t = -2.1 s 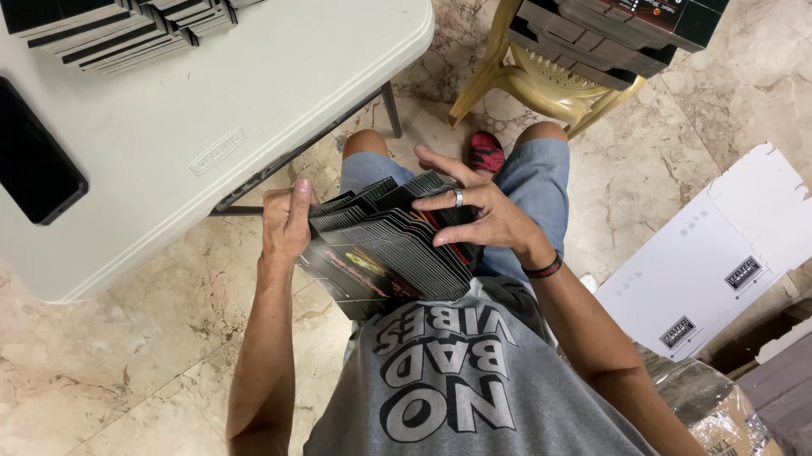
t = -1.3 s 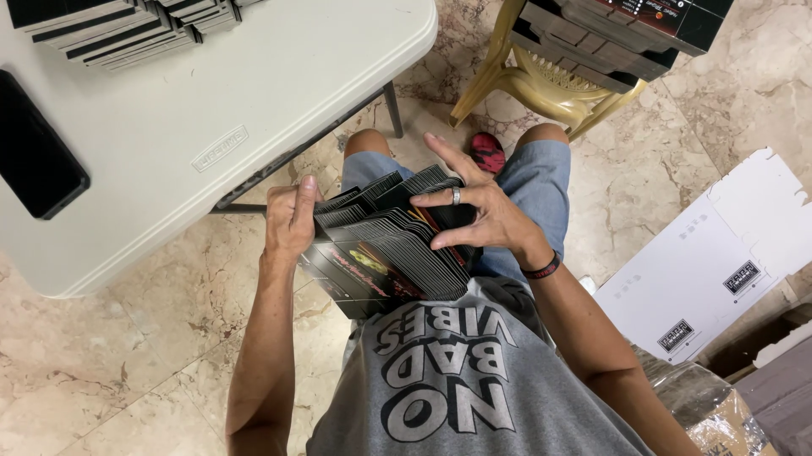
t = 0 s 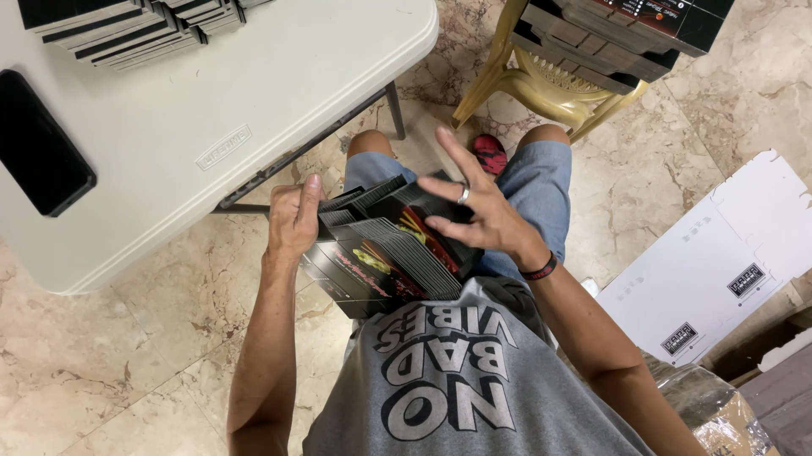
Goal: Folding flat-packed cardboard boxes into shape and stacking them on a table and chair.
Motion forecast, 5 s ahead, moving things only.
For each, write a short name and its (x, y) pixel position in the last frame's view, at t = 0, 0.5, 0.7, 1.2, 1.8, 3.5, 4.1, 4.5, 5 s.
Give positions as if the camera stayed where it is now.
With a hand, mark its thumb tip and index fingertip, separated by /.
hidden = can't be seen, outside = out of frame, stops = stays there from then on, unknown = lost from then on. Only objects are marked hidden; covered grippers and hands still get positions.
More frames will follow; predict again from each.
bundle of flat black printed cartons: (390, 246) (388, 244) (389, 244) (384, 245) (383, 244) (364, 311) (371, 233) (271, 10) (264, 7)
thin batch of flat black printed cartons: hidden hidden hidden hidden hidden (324, 202) outside stops
left hand: (309, 181)/(324, 212) (313, 177)/(325, 208) (313, 176)/(326, 209) (314, 175)/(326, 211) (316, 172)/(327, 207) (263, 204)/(298, 205) (303, 240)/(303, 208) (203, 120)/(162, 93) (208, 90)/(137, 52)
right hand: (426, 221)/(416, 186) (419, 250)/(405, 210) (421, 247)/(406, 212) (417, 223)/(398, 210) (414, 247)/(399, 208) (399, 182)/(397, 142) outside (392, 90)/outside (365, 20)/outside

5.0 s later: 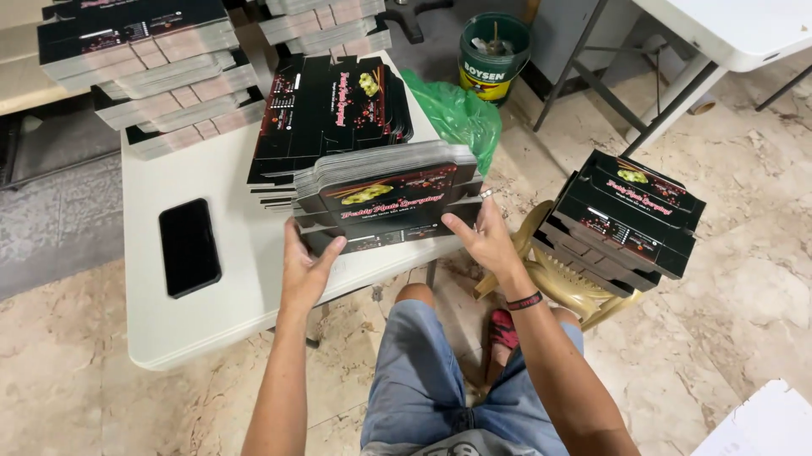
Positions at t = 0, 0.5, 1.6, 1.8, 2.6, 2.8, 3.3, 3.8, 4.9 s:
bundle of flat black printed cartons: (387, 200) (398, 195) (651, 207) (659, 206) (642, 207) stops
bundle of flat black printed cartons: (324, 120) (324, 120) (324, 120) (324, 120) (324, 120) (324, 120) (334, 118) (332, 115) (293, 98)
left hand: (345, 239)/(310, 211) (342, 253)/(323, 239) (580, 207)/(558, 186) (590, 223)/(564, 189) (586, 230)/(574, 209) (580, 264)/(583, 217) (288, 118)/(246, 117) (301, 143)/(264, 136) (220, 108)/(119, 26)
right hand: (450, 219)/(471, 176) (481, 228)/(486, 203) (699, 249)/(703, 256) (665, 273)/(683, 270) (667, 280)/(683, 286) (643, 323)/(622, 338) (475, 161)/(474, 182) (366, 121)/(398, 122) (322, 77)/(313, 35)

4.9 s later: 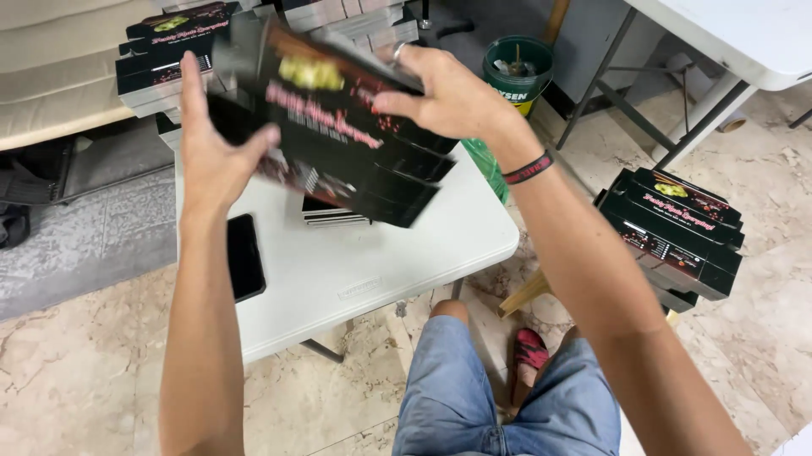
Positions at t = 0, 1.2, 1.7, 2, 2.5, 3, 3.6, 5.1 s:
bundle of flat black printed cartons: (336, 120) (404, 203) (402, 199) (402, 204) (410, 207) (410, 208) (417, 196) (416, 206)
left hand: (279, 131)/(200, 61) (365, 237)/(329, 204) (359, 243)/(327, 212) (356, 243)/(338, 227) (356, 245)/(334, 221) (359, 226)/(312, 172) (378, 223)/(351, 191) (373, 225)/(352, 198)
right hand: (374, 102)/(367, 65) (452, 184)/(472, 129) (442, 193)/(479, 138) (388, 196)/(396, 113) (381, 213)/(409, 176) (402, 201)/(409, 165) (409, 191)/(439, 171) (390, 215)/(402, 172)

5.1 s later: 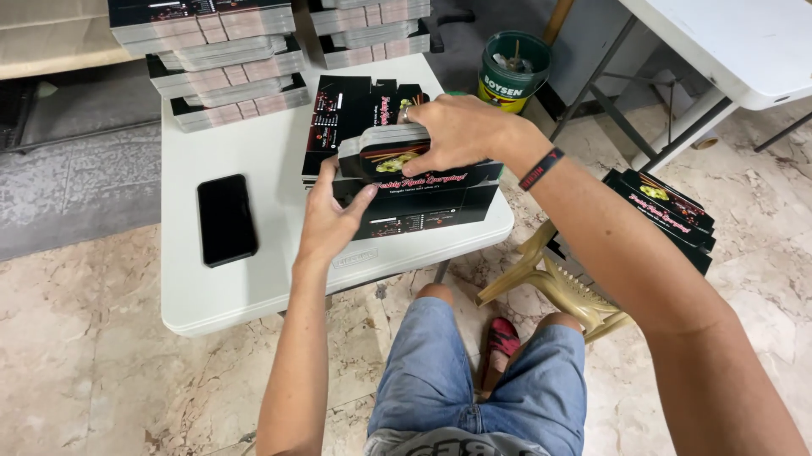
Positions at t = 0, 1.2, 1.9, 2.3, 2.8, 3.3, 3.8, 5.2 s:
bundle of flat black printed cartons: (416, 181) (447, 248) (493, 356) (491, 352) (459, 357) (441, 361) (463, 376) (461, 378)
left hand: (379, 190)/(361, 160) (385, 290)/(396, 251) (468, 339)/(441, 347) (466, 338)/(442, 345) (452, 343)/(411, 329) (391, 349)/(367, 322) (435, 311)/(419, 335) (403, 296)/(403, 333)
right hand: (402, 178)/(415, 138) (507, 240)/(527, 240) (627, 342)/(616, 377) (562, 313)/(562, 276) (475, 313)/(507, 320) (449, 324)/(498, 322) (453, 354)/(478, 331) (514, 396)/(498, 372)

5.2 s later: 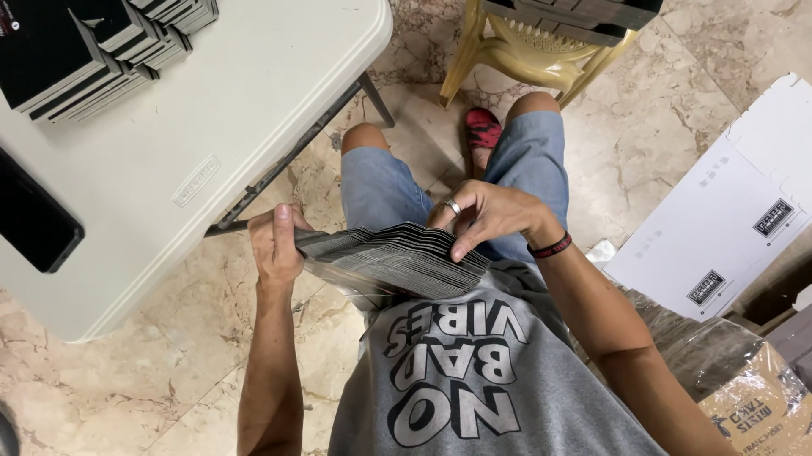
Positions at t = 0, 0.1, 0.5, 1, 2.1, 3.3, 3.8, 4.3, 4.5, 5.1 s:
bundle of flat black printed cartons: (387, 263) (387, 264) (388, 259) (386, 251) (383, 253) (382, 258) (378, 254) stops
right hand: (451, 257)/(427, 237) (449, 256)/(426, 238) (444, 236)/(423, 215) (439, 263)/(414, 223) (431, 261)/(409, 228) (427, 244)/(406, 217) (423, 263)/(399, 228) (424, 243)/(403, 225) (423, 238)/(402, 225) (418, 267)/(395, 221)

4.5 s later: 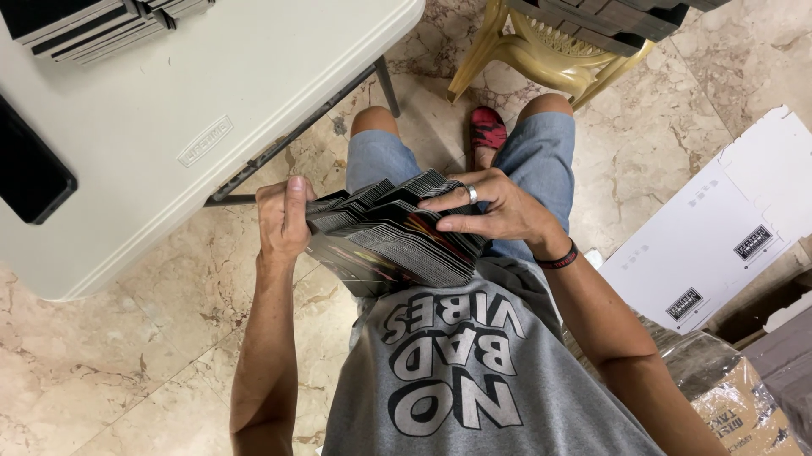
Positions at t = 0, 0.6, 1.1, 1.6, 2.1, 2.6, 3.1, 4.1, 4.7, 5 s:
right hand: (439, 223)/(419, 208) (433, 251)/(414, 202) (430, 216)/(418, 190) (427, 251)/(409, 208) (428, 246)/(410, 207) (427, 233)/(411, 211) (425, 244)/(399, 202) (415, 211)/(394, 203) (416, 250)/(398, 203) (416, 246)/(398, 203)

